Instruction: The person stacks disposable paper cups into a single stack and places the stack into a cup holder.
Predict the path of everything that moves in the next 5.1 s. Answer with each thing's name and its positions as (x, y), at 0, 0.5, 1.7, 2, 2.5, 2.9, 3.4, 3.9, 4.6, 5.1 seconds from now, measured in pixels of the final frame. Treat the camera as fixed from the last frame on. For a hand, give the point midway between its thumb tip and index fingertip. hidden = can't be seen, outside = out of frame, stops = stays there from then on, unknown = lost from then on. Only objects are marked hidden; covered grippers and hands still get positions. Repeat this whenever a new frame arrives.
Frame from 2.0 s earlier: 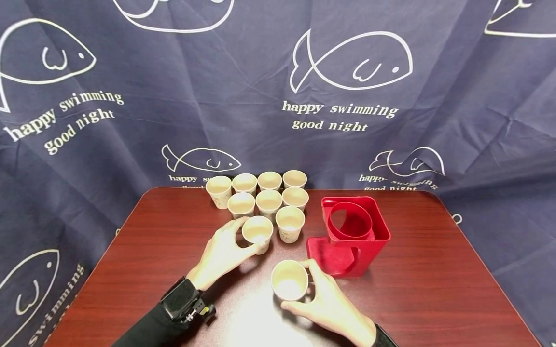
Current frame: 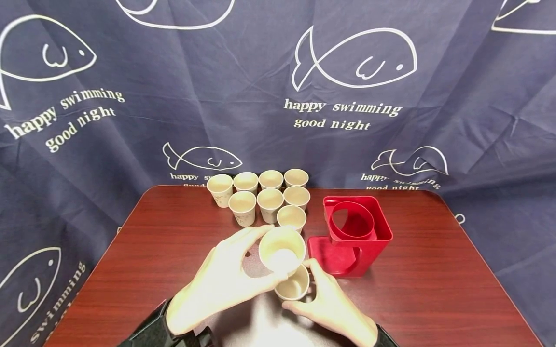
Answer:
paper cup: (282, 252) (292, 268) (291, 279) stops
left hand: (278, 255) (291, 273) (287, 285) (287, 285) (287, 284) (272, 260) (247, 231) (224, 203) (232, 202) (244, 209)

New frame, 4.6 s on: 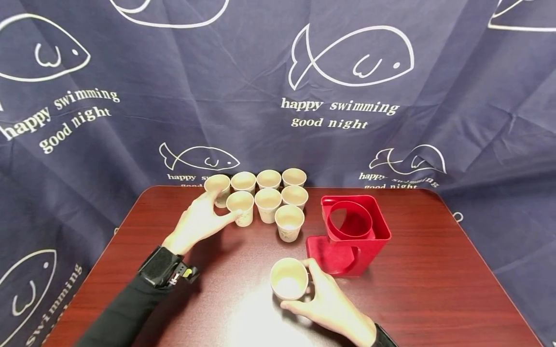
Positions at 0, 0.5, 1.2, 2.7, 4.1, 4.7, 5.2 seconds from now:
paper cup: (241, 207) (241, 208) (240, 213) (271, 245) (289, 278) stops
left hand: (230, 202) (242, 209) (236, 217) (270, 247) (290, 285) (288, 286) (284, 271)

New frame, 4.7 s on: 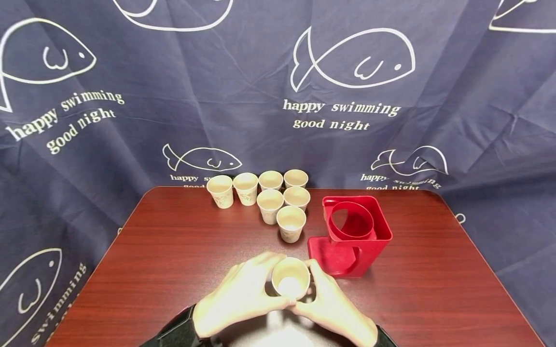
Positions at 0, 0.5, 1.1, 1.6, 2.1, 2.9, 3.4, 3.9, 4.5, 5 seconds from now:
paper cup: hidden hidden (291, 284) (291, 283) (291, 283) (290, 284) (290, 284) (290, 284) (283, 294) (274, 294)
paper cup: (291, 279) (291, 279) (291, 279) (291, 278) (291, 277) (290, 278) (290, 278) (290, 279) (282, 289) (273, 288)
paper cup: (291, 224) (291, 224) (291, 224) (291, 224) (293, 223) (288, 229) (284, 227) (289, 232) (292, 255) (283, 259)
left hand: (290, 285) (285, 271) (274, 236) (283, 230) (290, 227) (286, 233) (281, 231) (285, 240) (288, 258) (278, 262)

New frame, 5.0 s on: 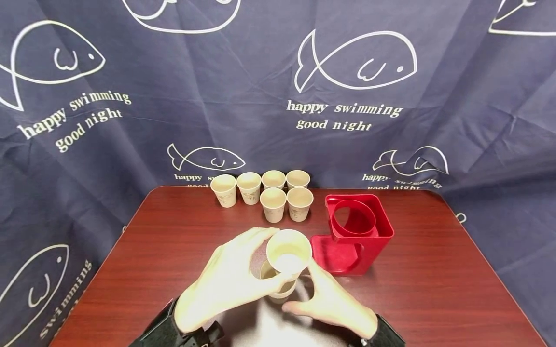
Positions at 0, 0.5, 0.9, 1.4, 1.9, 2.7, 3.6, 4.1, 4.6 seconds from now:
paper cup: (278, 290) (280, 289) (287, 288) hidden hidden (292, 278) stops
paper cup: (289, 254) (280, 259) (283, 265) (290, 271) stops
left hand: (283, 258) (275, 264) (277, 270) (285, 278) (282, 272) (265, 212) (273, 203) (273, 205) (269, 211)

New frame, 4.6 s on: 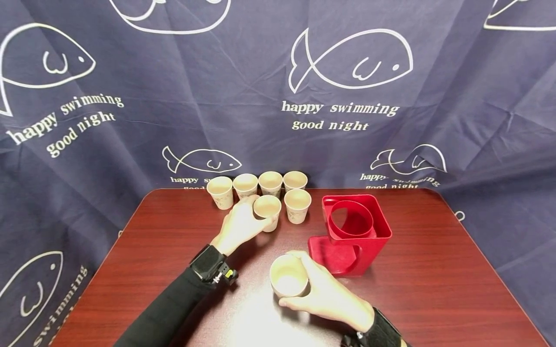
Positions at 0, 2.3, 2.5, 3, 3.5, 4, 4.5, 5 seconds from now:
paper cup: (267, 212) hidden (289, 257) (291, 268) (288, 274) stops

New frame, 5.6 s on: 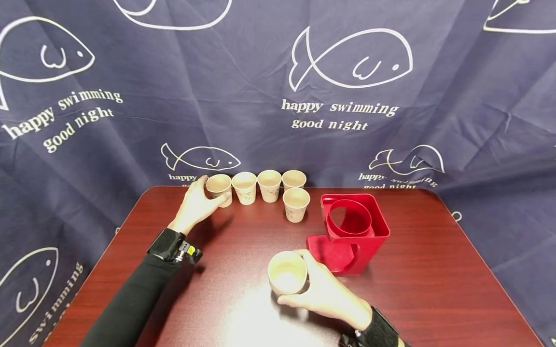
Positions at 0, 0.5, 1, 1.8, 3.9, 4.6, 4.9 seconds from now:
paper cup: (220, 190) (220, 190) (220, 190) (219, 192) hidden (289, 268) (289, 271)

